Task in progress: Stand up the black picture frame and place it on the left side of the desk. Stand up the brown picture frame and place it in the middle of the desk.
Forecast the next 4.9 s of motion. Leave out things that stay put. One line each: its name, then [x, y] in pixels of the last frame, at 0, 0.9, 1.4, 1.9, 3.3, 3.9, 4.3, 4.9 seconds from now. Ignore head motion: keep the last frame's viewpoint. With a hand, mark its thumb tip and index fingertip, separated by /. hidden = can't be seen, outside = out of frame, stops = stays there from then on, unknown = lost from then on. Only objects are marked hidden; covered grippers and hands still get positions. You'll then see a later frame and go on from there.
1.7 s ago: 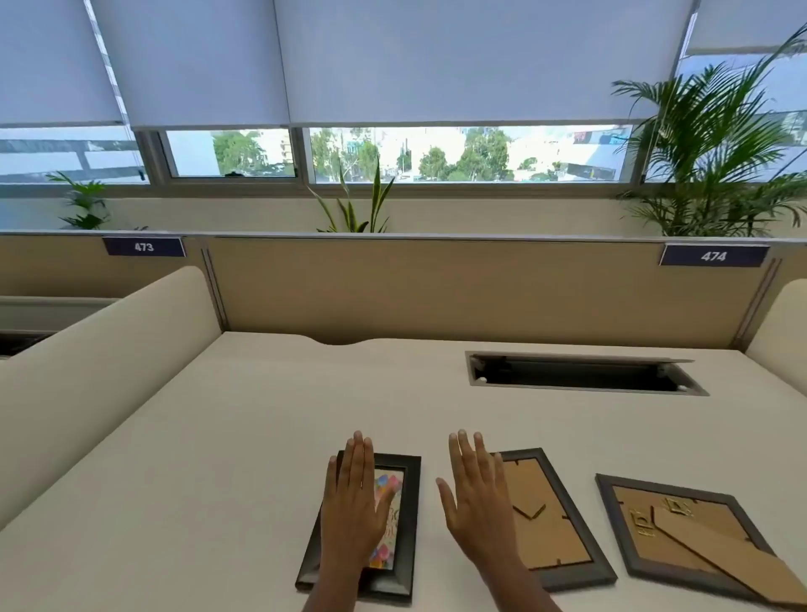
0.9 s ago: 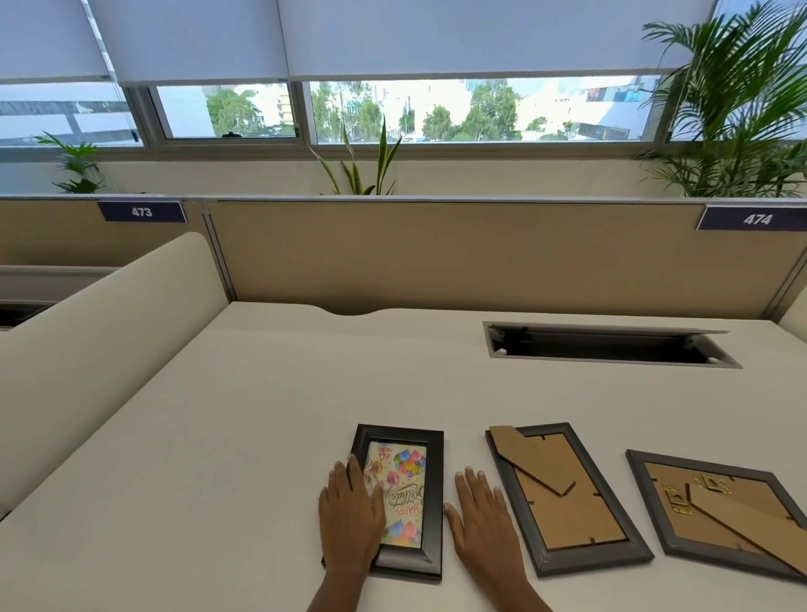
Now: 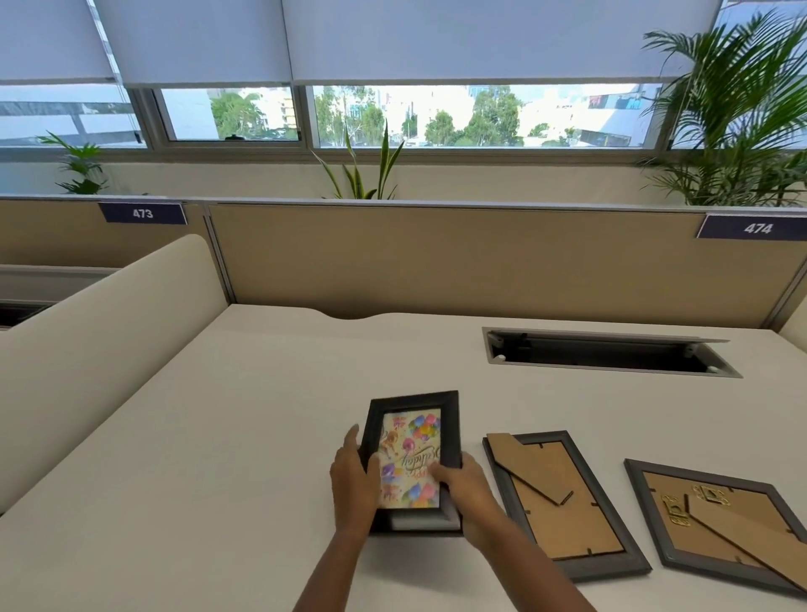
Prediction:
black frame with birthday picture: [411, 459] [434, 446] [447, 424] [462, 392] [411, 437] stops
left hand: [374, 454]/[355, 425] [377, 403]/[374, 397] [425, 350]/[425, 336] [377, 405]/[428, 433] [352, 410]/[385, 413] [383, 397]/[362, 385] [541, 475]/[547, 440] [525, 502]/[498, 481]
right hand: [425, 469]/[428, 456] [521, 410]/[556, 376] [476, 413]/[488, 406] [490, 400]/[496, 400] [434, 452]/[449, 429] [480, 457]/[486, 433] [581, 472]/[573, 450] [602, 501]/[592, 477]

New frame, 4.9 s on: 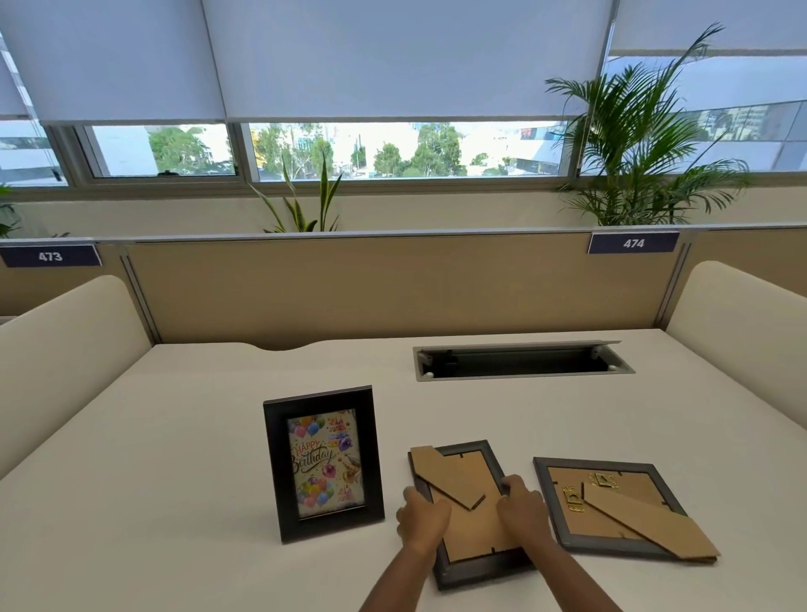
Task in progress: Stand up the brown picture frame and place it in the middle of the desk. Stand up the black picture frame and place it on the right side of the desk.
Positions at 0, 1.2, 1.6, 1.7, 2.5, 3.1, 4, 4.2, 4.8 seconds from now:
brown frame with colorful picture: [469, 509] [483, 440] [462, 448] [459, 447] [450, 442] stops
black frame with flower vase picture: [612, 506] [612, 506] [612, 506] [612, 506] [612, 506] [612, 506] [608, 503] [606, 504] [596, 490]
left hand: [438, 511]/[417, 494] [422, 435]/[442, 459] [398, 430]/[442, 437] [397, 432]/[440, 435] [402, 446]/[406, 445] [490, 496]/[455, 464] [562, 502]/[540, 486] [562, 498]/[538, 486] [568, 505]/[564, 490]
right hand: [510, 499]/[504, 479] [519, 419]/[512, 422] [499, 429]/[490, 429] [496, 429]/[488, 427] [486, 427]/[479, 425] [541, 449]/[536, 440] [654, 499]/[658, 489] [659, 503]/[650, 491] [654, 503]/[636, 485]

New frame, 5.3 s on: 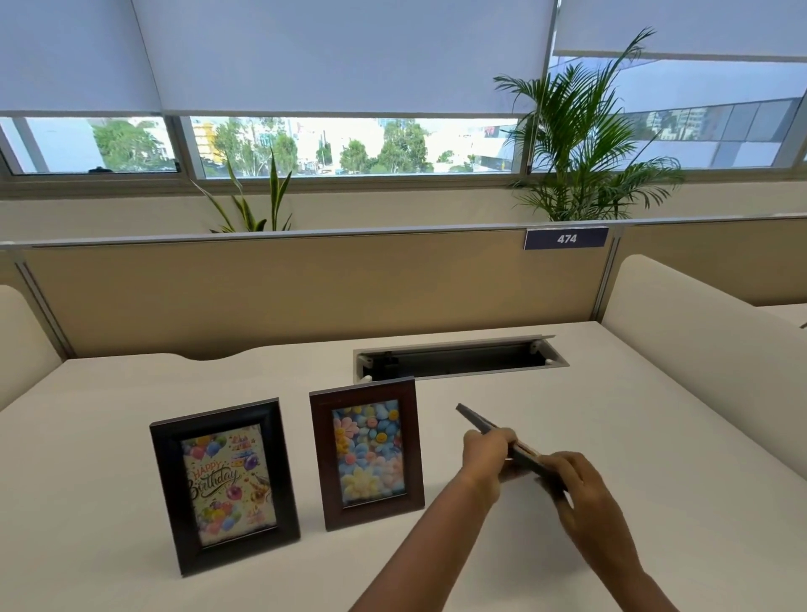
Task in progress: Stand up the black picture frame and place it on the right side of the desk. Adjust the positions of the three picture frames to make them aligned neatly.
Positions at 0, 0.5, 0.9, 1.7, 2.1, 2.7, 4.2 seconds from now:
black frame with flower vase picture: [512, 448] [539, 448] [523, 441] [498, 439] [492, 440] [499, 440] [517, 443]
left hand: [512, 438]/[508, 436] [492, 460]/[500, 465] [473, 453]/[489, 459] [457, 465]/[447, 454] [451, 463]/[442, 454] [462, 478]/[447, 458] [186, 502]/[154, 471]
right hand: [544, 500]/[541, 471] [569, 425]/[563, 422] [551, 439]/[546, 446] [517, 446]/[517, 425] [513, 445]/[512, 425] [518, 466]/[520, 435] [296, 503]/[306, 466]

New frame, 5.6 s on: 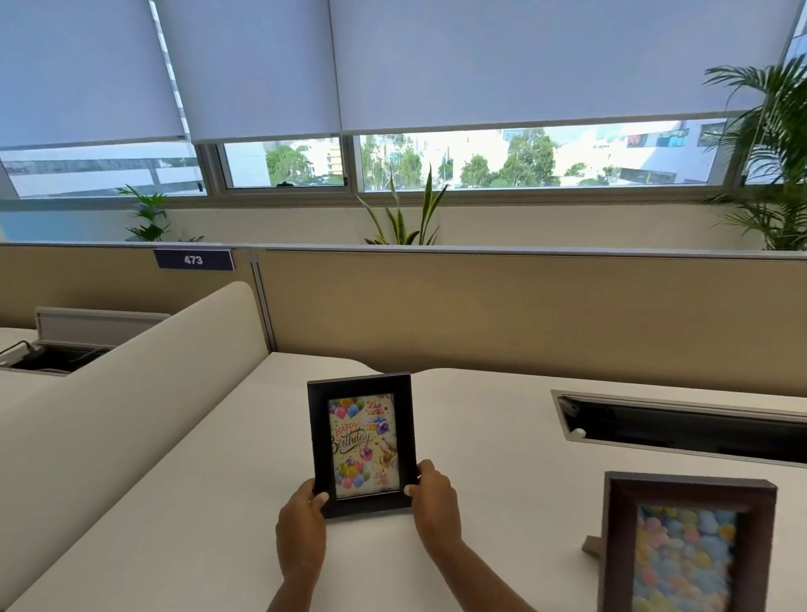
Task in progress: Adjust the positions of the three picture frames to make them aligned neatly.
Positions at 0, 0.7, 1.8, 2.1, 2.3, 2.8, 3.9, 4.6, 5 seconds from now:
brown frame with colorful picture: [685, 564] [685, 564] [685, 564] [685, 564] [672, 571] [542, 475] [466, 432] stops
left hand: [317, 497]/[313, 484] [314, 504]/[309, 491] [548, 566]/[547, 541] [600, 582]/[587, 553] [602, 600]/[590, 575] [484, 512]/[476, 495] [444, 482]/[413, 459] [457, 503]/[415, 483] [491, 550]/[442, 516]
right hand: [414, 486]/[412, 480] [405, 502]/[413, 471] [747, 611]/[697, 590] outside/[764, 588] outside [601, 531]/[596, 511] [512, 470]/[510, 456] [505, 499]/[524, 459] [534, 540]/[554, 489]

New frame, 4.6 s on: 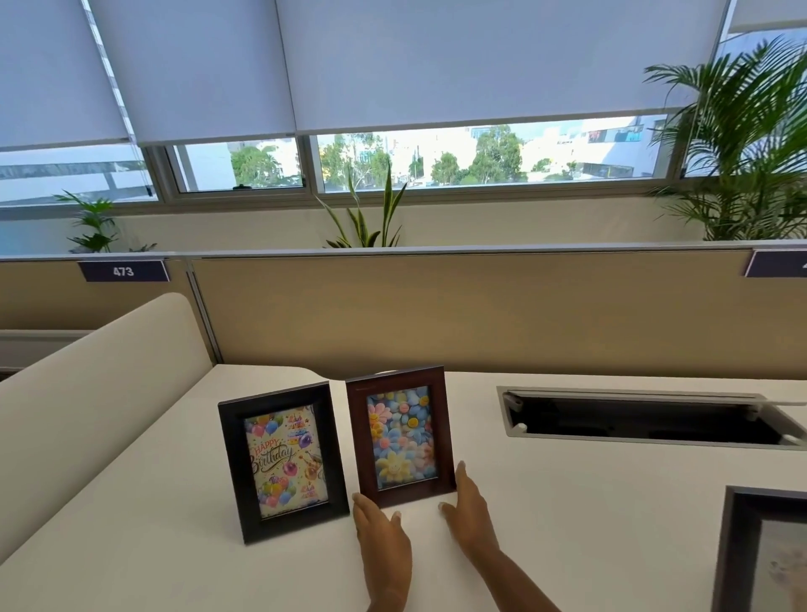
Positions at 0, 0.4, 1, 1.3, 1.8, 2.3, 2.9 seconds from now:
black frame with flower vase picture: [775, 560] [775, 560] [775, 560] [775, 560] [767, 575] [625, 499] [512, 423]
left hand: [393, 510]/[351, 493] [425, 556]/[377, 526] [638, 508]/[598, 468] [738, 536]/[703, 497] outside [584, 540]/[565, 518] [498, 461]/[480, 456]
right hand: [442, 502]/[462, 459] [466, 542]/[488, 488] [685, 481]/[683, 442] outside outside [696, 570]/[694, 548] [563, 463]/[563, 449]

